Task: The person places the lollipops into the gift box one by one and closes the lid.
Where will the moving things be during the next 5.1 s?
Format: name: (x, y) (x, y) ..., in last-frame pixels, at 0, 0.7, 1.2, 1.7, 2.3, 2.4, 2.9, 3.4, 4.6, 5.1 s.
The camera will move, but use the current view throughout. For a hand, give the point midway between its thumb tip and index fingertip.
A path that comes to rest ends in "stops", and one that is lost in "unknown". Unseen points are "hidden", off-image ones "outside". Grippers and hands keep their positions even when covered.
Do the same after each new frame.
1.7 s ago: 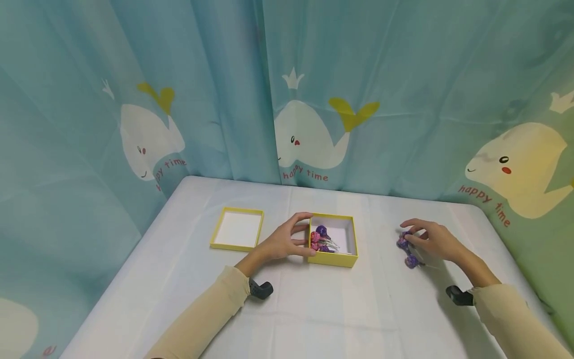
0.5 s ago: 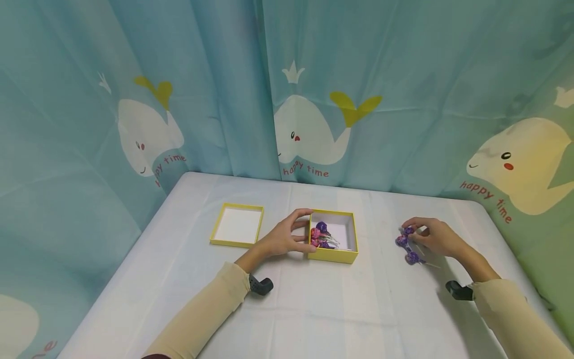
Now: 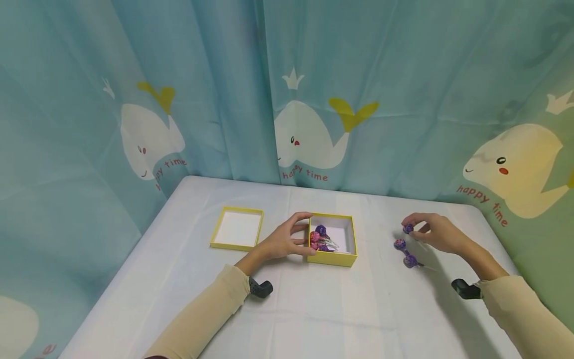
purple lollipop: (408, 228) (392, 212) (372, 211) (346, 213) (327, 228) (325, 232) (323, 241) (320, 245) stops
right hand: (407, 232) (393, 217) (372, 217) (345, 219) (327, 232) (326, 235) (320, 247) (319, 249) (328, 241) (332, 236)

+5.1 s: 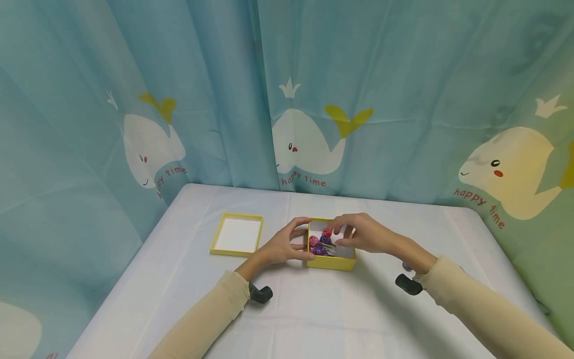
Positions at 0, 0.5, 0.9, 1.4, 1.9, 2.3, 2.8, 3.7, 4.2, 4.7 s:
purple lollipop: (407, 266) (407, 266) (407, 266) (407, 266) (407, 266) (407, 266) (408, 262) (409, 262) (408, 258) (395, 239)
right hand: (330, 240) (335, 239) (358, 239) (390, 250) (403, 259) (407, 265) (408, 266) (409, 267) (408, 261) (395, 244)

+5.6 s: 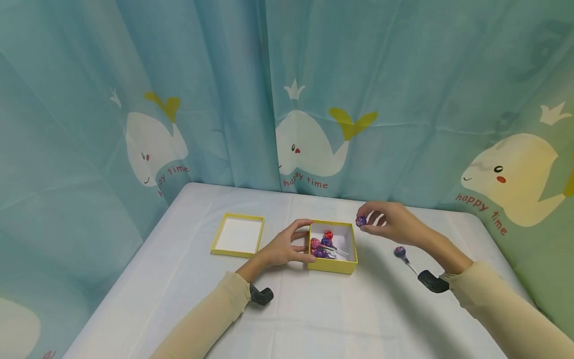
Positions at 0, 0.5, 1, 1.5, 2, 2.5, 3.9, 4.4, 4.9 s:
purple lollipop: (361, 221) (339, 222) (330, 232) (328, 238) (326, 242) (326, 242) (326, 249) stops
right hand: (359, 226) (338, 226) (329, 234) (328, 241) (325, 245) (325, 245) (327, 252) (323, 240) (332, 236)

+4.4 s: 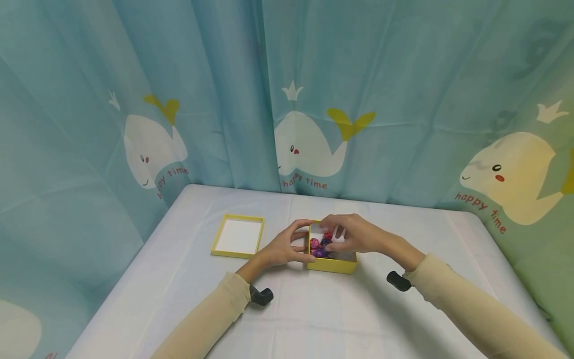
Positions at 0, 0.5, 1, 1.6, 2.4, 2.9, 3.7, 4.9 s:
pink and purple lollipop: (400, 250) (400, 250) (400, 250) (400, 250) (400, 250) (399, 250) (400, 250) (380, 234)
right hand: (323, 240) (331, 236) (360, 236) (384, 243) (397, 249) (397, 251) (397, 253) (379, 238)

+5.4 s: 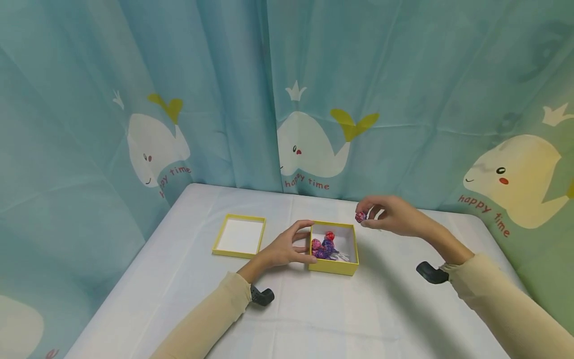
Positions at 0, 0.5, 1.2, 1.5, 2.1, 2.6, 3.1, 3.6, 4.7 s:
pink and purple lollipop: (361, 216) (347, 216) (331, 228) (331, 232) (331, 237) (331, 237) (332, 238) (332, 236) (336, 234)
right hand: (359, 222) (347, 222) (330, 231) (329, 235) (330, 242) (330, 243) (330, 242) stops

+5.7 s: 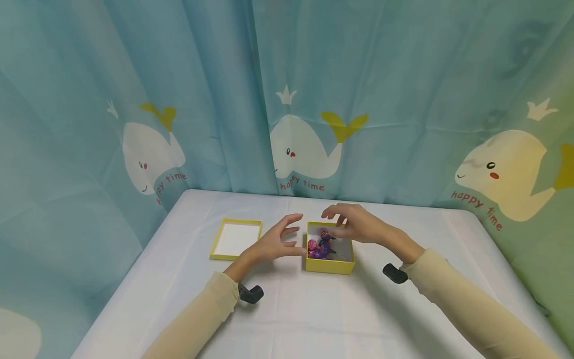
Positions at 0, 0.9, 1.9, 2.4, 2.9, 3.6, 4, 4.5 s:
yellow gift box lid: (237, 239) (237, 239) (237, 239) (236, 239) (243, 230) (257, 213) stops
left hand: (304, 232) (253, 221) (222, 225) (223, 224) (229, 218) (238, 207) stops
right hand: (326, 228) (279, 229) (254, 233) (254, 232) (261, 224) (274, 208) (280, 202) (279, 206)

